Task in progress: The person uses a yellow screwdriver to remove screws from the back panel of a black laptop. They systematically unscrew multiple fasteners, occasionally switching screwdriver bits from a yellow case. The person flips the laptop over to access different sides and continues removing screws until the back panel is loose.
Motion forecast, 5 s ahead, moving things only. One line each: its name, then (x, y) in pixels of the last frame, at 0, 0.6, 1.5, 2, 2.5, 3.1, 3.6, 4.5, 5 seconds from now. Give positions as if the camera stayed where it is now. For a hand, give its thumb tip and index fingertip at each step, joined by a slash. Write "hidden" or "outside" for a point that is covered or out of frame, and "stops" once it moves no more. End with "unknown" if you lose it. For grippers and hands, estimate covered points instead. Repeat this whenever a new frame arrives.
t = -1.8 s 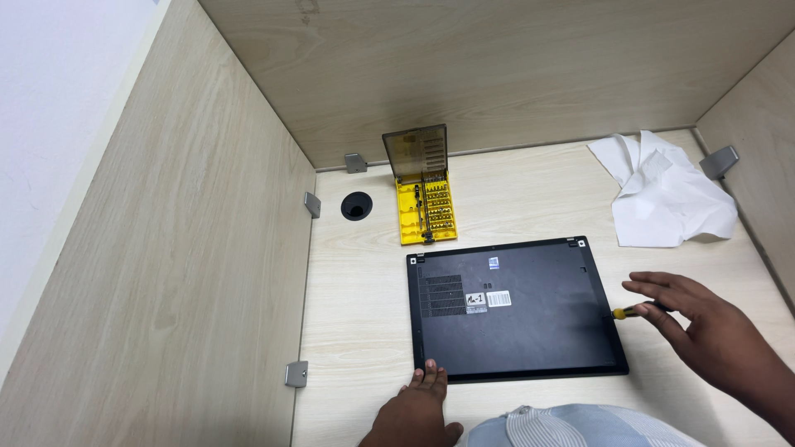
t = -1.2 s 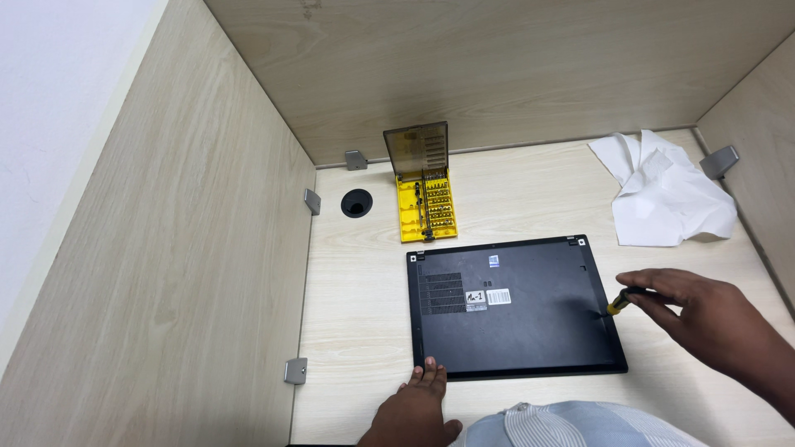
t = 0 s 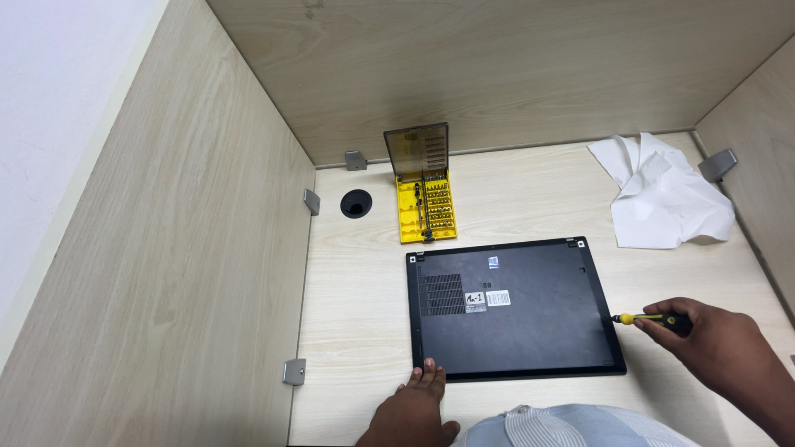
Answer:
black laptop: (512, 309) (512, 309) (512, 309) (512, 309) (512, 309) (512, 309) (517, 314) (498, 320) (465, 308)
yellow and black screwdriver: (648, 319) (635, 312) (631, 310) (639, 311) (642, 304) (682, 324) (671, 353) (637, 375) (606, 370)
left hand: (453, 431)/(437, 369) (454, 432)/(437, 370) (454, 434)/(437, 371) (453, 434)/(437, 371) (453, 433)/(437, 370) (453, 433)/(437, 373) (431, 349)/(387, 326) (427, 311)/(410, 316) (407, 289)/(406, 304)
right hand: (642, 331)/(666, 325) (630, 331)/(632, 306) (637, 305)/(641, 282) (627, 318)/(635, 297) (638, 313)/(641, 292) (669, 290)/(662, 312) (611, 311)/(614, 317) (590, 329)/(594, 335) (561, 328)/(554, 326)

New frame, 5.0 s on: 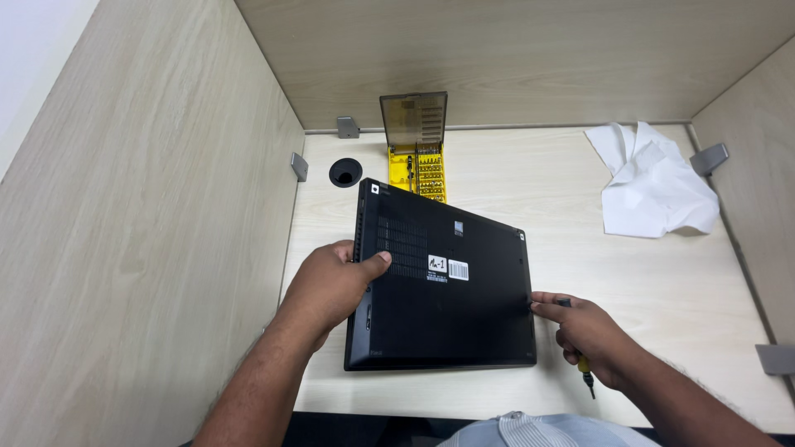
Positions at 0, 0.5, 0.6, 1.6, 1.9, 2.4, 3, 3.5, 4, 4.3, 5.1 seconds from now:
black laptop: (443, 283) (427, 255) (426, 254) (546, 295) (524, 298) (496, 290) (492, 278) (480, 305) (496, 319) (484, 311) (479, 308)
yellow and black screwdriver: (579, 353) (542, 338) (557, 347) (708, 390) (664, 395) (646, 355) (656, 350) hidden hidden hidden hidden
left hand: (383, 260)/(382, 275) (398, 222)/(381, 236) (416, 214)/(391, 229) (442, 277)/(410, 254) (448, 259)/(436, 266) (411, 261)/(393, 263) (375, 239)/(380, 263) (325, 264)/(342, 254) (364, 296)/(375, 260) (392, 292)/(397, 273) (393, 303)/(387, 288)
right hand: (539, 309)/(533, 307) (510, 288)/(490, 279) (499, 275)/(483, 272) (643, 305)/(651, 337) (614, 321)/(637, 322) (595, 292)/(613, 282) (589, 298)/(606, 289) (588, 320)/(607, 304) (625, 334)/(639, 333) (625, 354)/(582, 299) (600, 322)/(578, 269)

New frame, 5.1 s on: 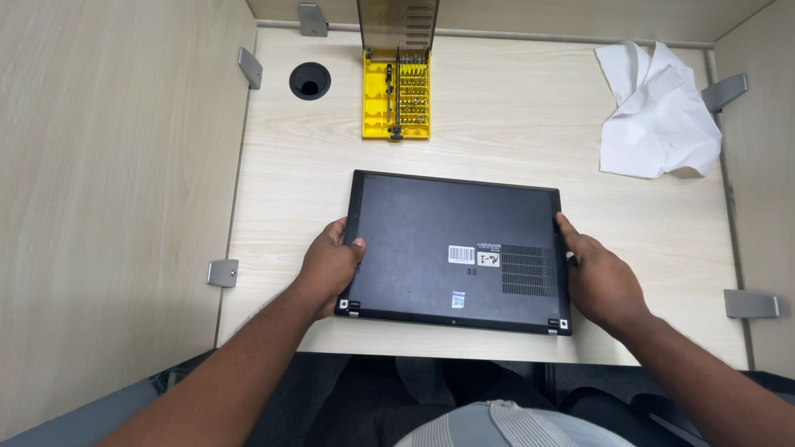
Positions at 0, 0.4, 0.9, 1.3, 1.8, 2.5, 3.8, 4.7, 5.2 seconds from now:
yellow and black screwdriver: hidden hidden hidden (578, 243) (638, 220) (599, 221) (583, 216) (572, 213) (563, 211)
left hand: (361, 244)/(352, 226) (375, 241)/(341, 223) (381, 242)/(353, 242) (368, 281)/(332, 236) (386, 312)/(336, 233) (385, 306)/(339, 229) stops
right hand: (576, 268)/(561, 212) (567, 254)/(563, 207) (528, 247)/(560, 210) (561, 257)/(581, 213) (654, 192)/(635, 209) (608, 225)/(602, 219) (577, 225)/(574, 219) (560, 216)/(584, 197) (565, 208)/(580, 190)

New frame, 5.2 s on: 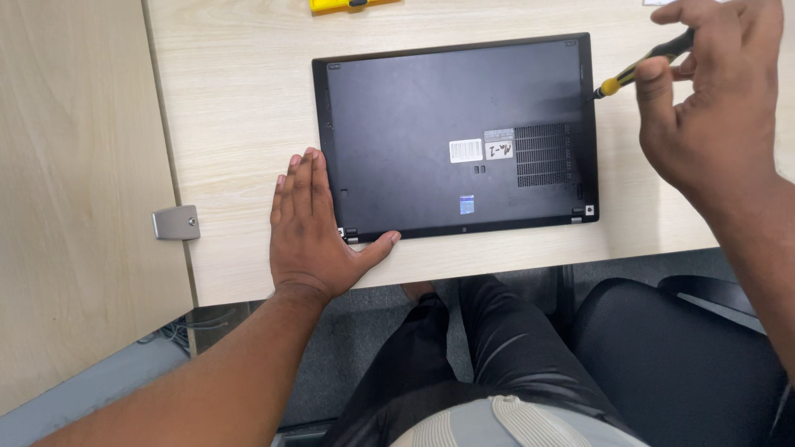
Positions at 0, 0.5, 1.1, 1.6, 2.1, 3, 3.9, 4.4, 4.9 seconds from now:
yellow and black screwdriver: (641, 68) (631, 72) (657, 73) (648, 89) (650, 98) (667, 94) (674, 82) (658, 78) (650, 74)
right hand: (643, 64)/(676, 26) (667, 59)/(676, 55) (697, 60)/(715, 41) (670, 91)/(686, 61) (669, 100)/(684, 73) (695, 86)/(720, 78) (671, 72)/(711, 71) (638, 79)/(702, 72) (629, 83)/(679, 41)

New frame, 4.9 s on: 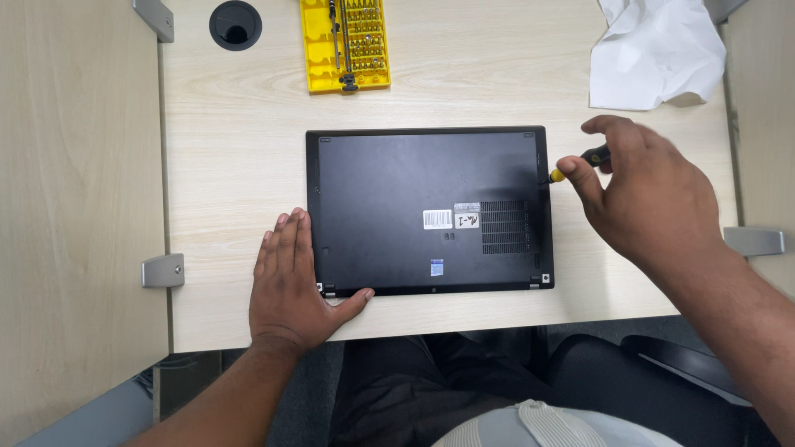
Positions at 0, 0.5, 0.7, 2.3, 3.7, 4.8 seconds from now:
yellow and black screwdriver: (583, 163) (577, 179) (577, 177) (582, 169) (577, 179) (573, 175)
right hand: (567, 168)/(603, 140) (584, 189)/(598, 144) (585, 183)/(596, 149) (599, 165)/(612, 144) (579, 175)/(597, 165) (581, 175)/(596, 162)

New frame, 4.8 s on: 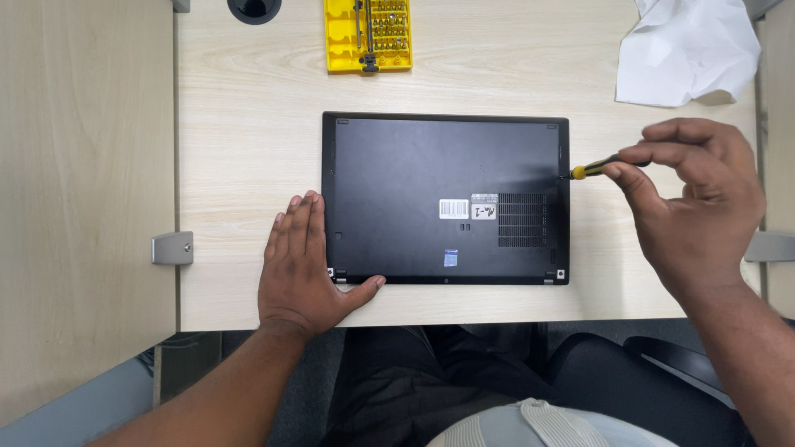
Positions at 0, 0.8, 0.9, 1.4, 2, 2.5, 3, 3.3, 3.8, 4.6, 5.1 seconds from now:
yellow and black screwdriver: (601, 168) (647, 164) (644, 168) (635, 168) (639, 190) (579, 232) (570, 238) (589, 226) (642, 171) (637, 182) (635, 179)
left hand: (380, 280)/(314, 197) (380, 280)/(313, 197) (380, 280)/(314, 197) (380, 279)/(314, 197) (380, 279)/(312, 196) (376, 281)/(311, 197) (519, 233)/(535, 163) (549, 232)/(556, 154) stops
right hand: (609, 169)/(627, 155) (638, 161)/(660, 147) (634, 165)/(662, 148) (623, 172)/(648, 152) (622, 202)/(617, 184) (549, 233)/(568, 204) (552, 241)/(561, 209) (567, 223)/(576, 203) (654, 156)/(630, 169) (625, 169)/(625, 172) (617, 166)/(620, 173)

